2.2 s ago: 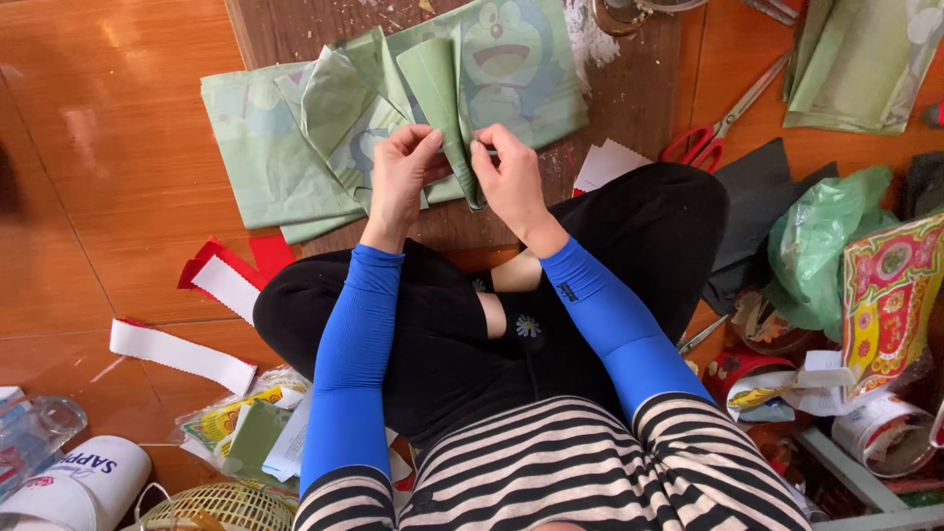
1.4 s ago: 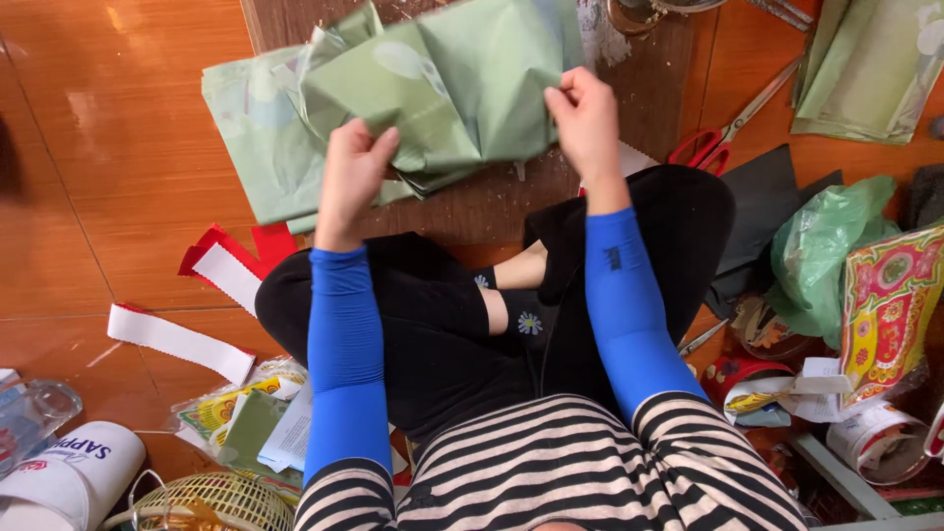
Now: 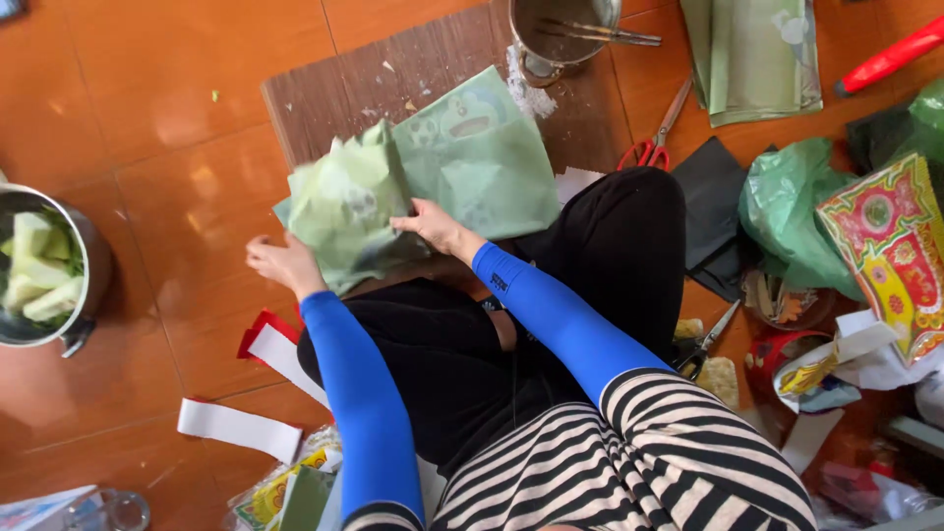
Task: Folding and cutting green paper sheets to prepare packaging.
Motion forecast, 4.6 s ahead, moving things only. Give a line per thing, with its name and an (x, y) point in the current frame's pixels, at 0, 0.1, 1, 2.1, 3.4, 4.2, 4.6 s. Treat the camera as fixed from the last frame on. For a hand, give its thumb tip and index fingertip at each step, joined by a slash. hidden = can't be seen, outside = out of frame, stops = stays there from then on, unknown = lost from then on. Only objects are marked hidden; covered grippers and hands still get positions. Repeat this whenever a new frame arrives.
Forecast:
green cartoon-print paper sheet: (351, 192) (340, 170) (436, 168) (683, 95) (765, 55) stops
green cartoon-print paper sheet: (369, 260) (356, 264) (381, 284) (475, 230) (359, 209) (415, 251) (422, 242)
left hand: (292, 233)/(277, 238) (290, 231)/(292, 243) (417, 261)/(448, 251) (472, 253)/(462, 266) (368, 254)/(369, 248) (332, 289)/(341, 292) (327, 284)/(294, 286)
right hand: (383, 223)/(388, 207) (387, 203)/(388, 186) (483, 230)/(474, 209) (694, 184)/(718, 164) (508, 169)/(493, 177) (515, 168)/(518, 162) (508, 145)/(509, 138)

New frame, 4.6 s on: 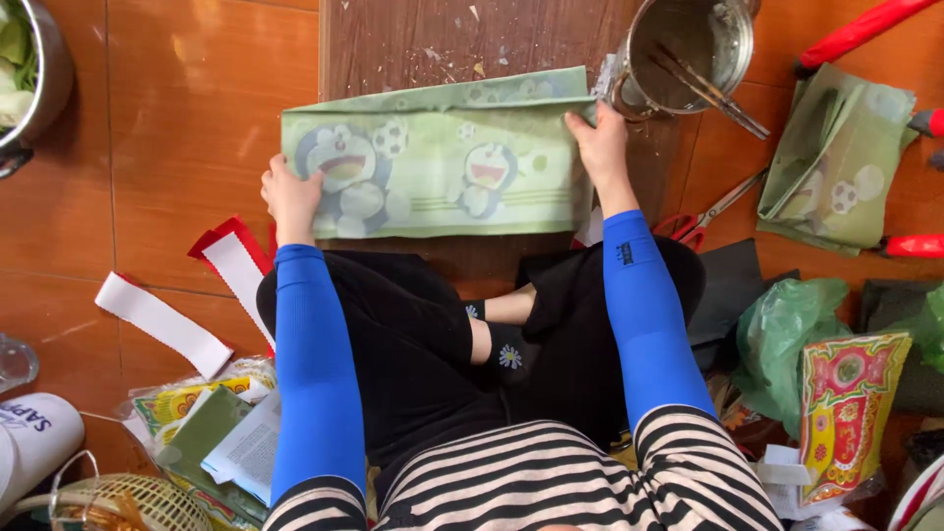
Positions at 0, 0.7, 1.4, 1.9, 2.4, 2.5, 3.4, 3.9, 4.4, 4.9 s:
green cartoon-print paper sheet: (440, 170) (461, 114) (466, 137) (456, 116) (455, 119) (457, 119) (438, 135) (449, 131) stops
left hand: (319, 171)/(285, 157) (271, 104)/(287, 119) (376, 182)/(375, 185) (346, 154)/(332, 161) (316, 137)/(317, 151) (324, 132)/(309, 146) (307, 195)/(300, 192) (314, 184)/(304, 179) (317, 177)/(307, 170) (316, 173)/(314, 165)
right hand: (564, 116)/(569, 110) (535, 148)/(544, 144) (554, 152)/(568, 151) (586, 146)/(560, 144) (568, 161)/(566, 153) (569, 161)/(566, 153) (580, 150)/(587, 124) (585, 145)/(598, 126) (588, 130)/(599, 126) (590, 129)/(596, 115)

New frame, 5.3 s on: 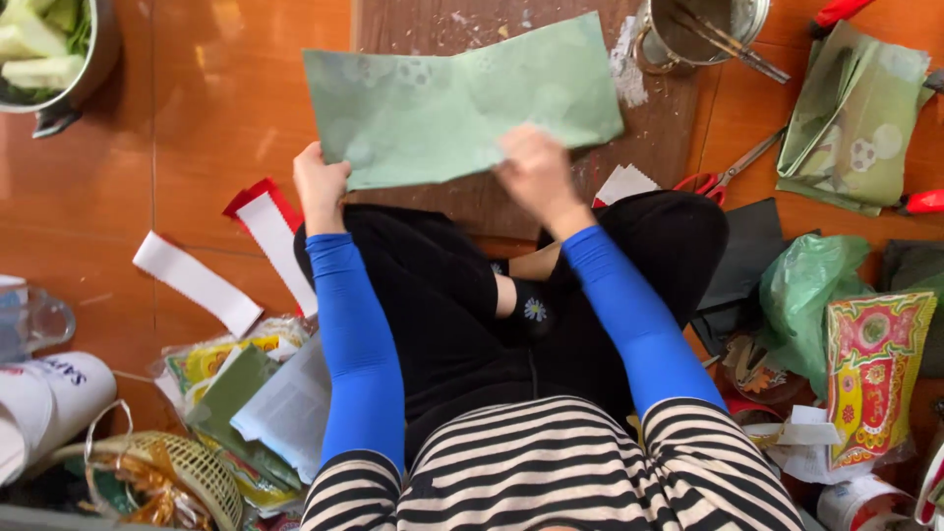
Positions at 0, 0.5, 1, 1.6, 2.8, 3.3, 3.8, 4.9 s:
green cartoon-print paper sheet: (465, 109) (442, 139) (432, 114) (462, 150) (487, 140) (489, 148) (493, 139) (496, 93)
left hand: (343, 171)/(340, 149) (333, 166)/(330, 139) (398, 179)/(395, 160) (408, 152)/(399, 150) (431, 151)/(429, 141) (439, 156)/(431, 152) (437, 129)/(436, 140) (455, 153)/(445, 162)
right hand: (503, 163)/(503, 136) (485, 169)/(473, 161) (505, 174)/(494, 166) (534, 137)/(539, 126) (544, 149)/(552, 138) (541, 145)/(549, 148) (553, 122)/(554, 129) (556, 147)/(557, 153)

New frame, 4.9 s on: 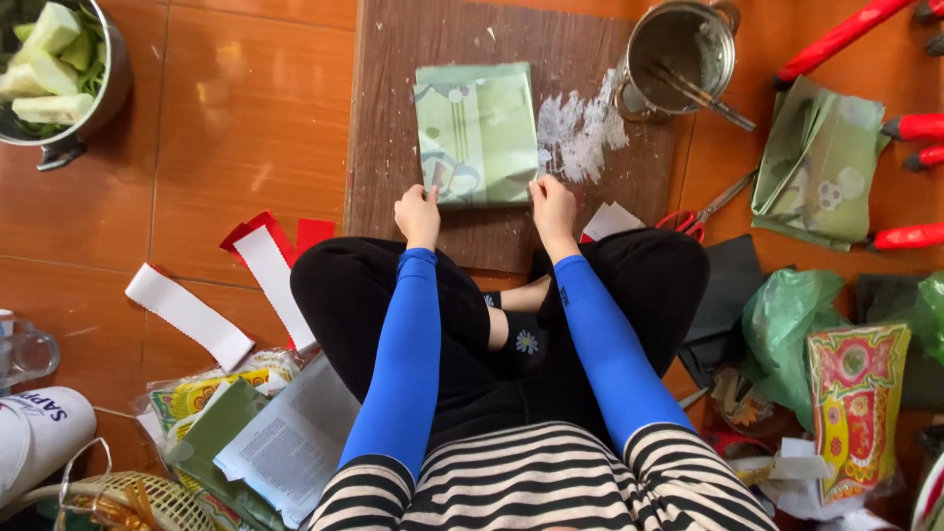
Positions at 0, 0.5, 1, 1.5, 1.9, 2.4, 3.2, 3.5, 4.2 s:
green cartoon-print paper sheet: (476, 136) (471, 148) (469, 147) (470, 144) (475, 145) (471, 144) (481, 153) stops
left hand: (438, 189)/(429, 197) (433, 191)/(426, 203) (436, 197)/(419, 197) (480, 206)/(475, 176) (483, 203)/(479, 173) (484, 203)/(477, 172) (468, 218)/(471, 182) (444, 215)/(454, 188) (447, 220)/(454, 188)
right hand: (530, 183)/(532, 189) (523, 181)/(529, 189) (521, 182)/(530, 187) (521, 181)/(531, 183) (528, 180)/(534, 167) (525, 179)/(531, 164) (500, 247)/(504, 218) (526, 234)/(535, 211) (544, 215)/(549, 211)

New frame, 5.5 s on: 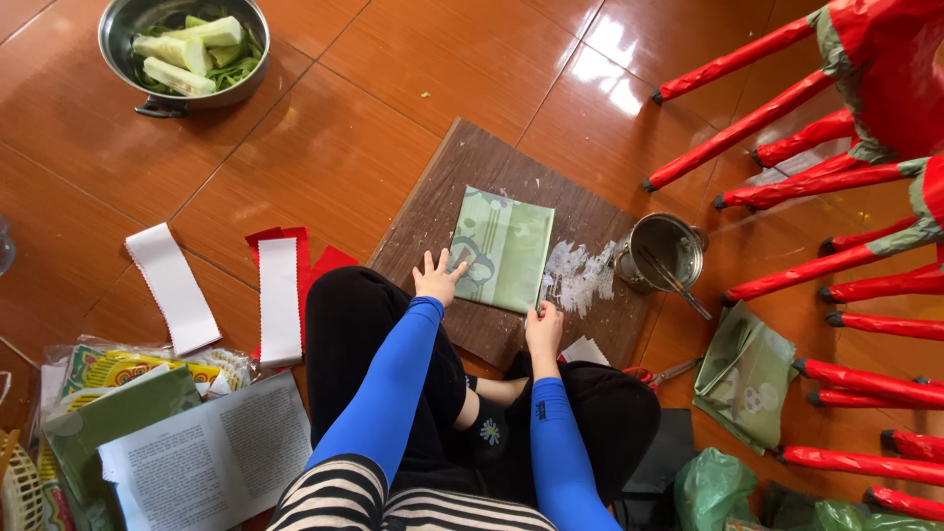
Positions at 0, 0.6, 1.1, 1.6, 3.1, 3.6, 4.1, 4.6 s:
green cartoon-print paper sheet: (501, 249) (501, 247) (504, 246) (507, 255) (524, 297) (558, 280) (570, 236) (527, 280)
right hand: (530, 309)/(540, 303) (532, 305)/(539, 302) (527, 298)/(530, 295) (536, 299)/(541, 289) (581, 303)/(580, 290) (624, 284)/(623, 276) (550, 285)/(526, 255) (508, 315)/(486, 290)

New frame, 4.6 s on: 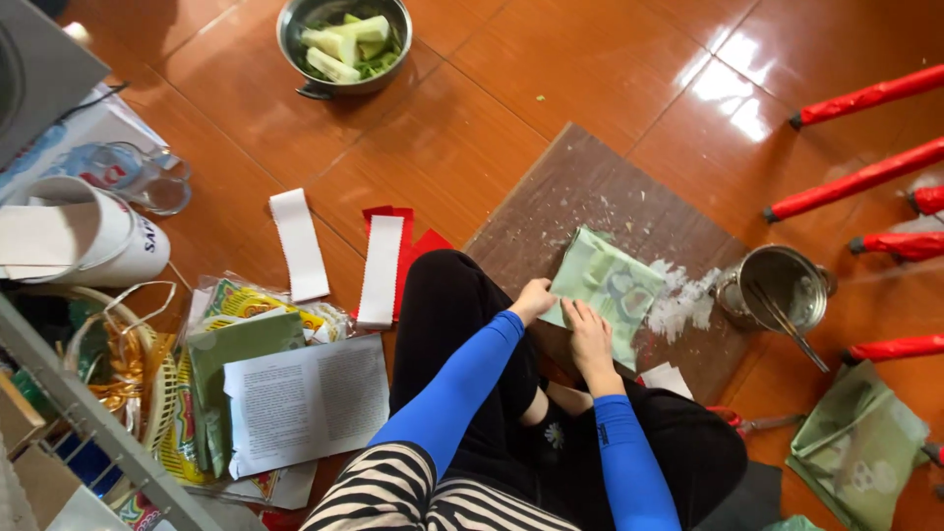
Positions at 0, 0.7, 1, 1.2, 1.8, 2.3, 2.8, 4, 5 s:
green cartoon-print paper sheet: (605, 292) (608, 285) (607, 283) (604, 282) (588, 278) (583, 276) (588, 273) (582, 265) (588, 271)
left hand: (567, 298)/(559, 282) (560, 296)/(557, 285) (558, 306)/(553, 286) (551, 297)/(548, 279) (531, 319)/(549, 312) (527, 299)/(532, 294) (535, 309)/(545, 301) (543, 287)/(541, 291) (532, 290)/(535, 295)
right hand: (578, 324)/(560, 294) (584, 323)/(569, 293) (582, 323)/(568, 293) (588, 321)/(574, 293) (592, 335)/(578, 321) (606, 335)/(605, 328) (608, 331)/(607, 319) (600, 324)/(597, 317) (613, 323)/(616, 321)

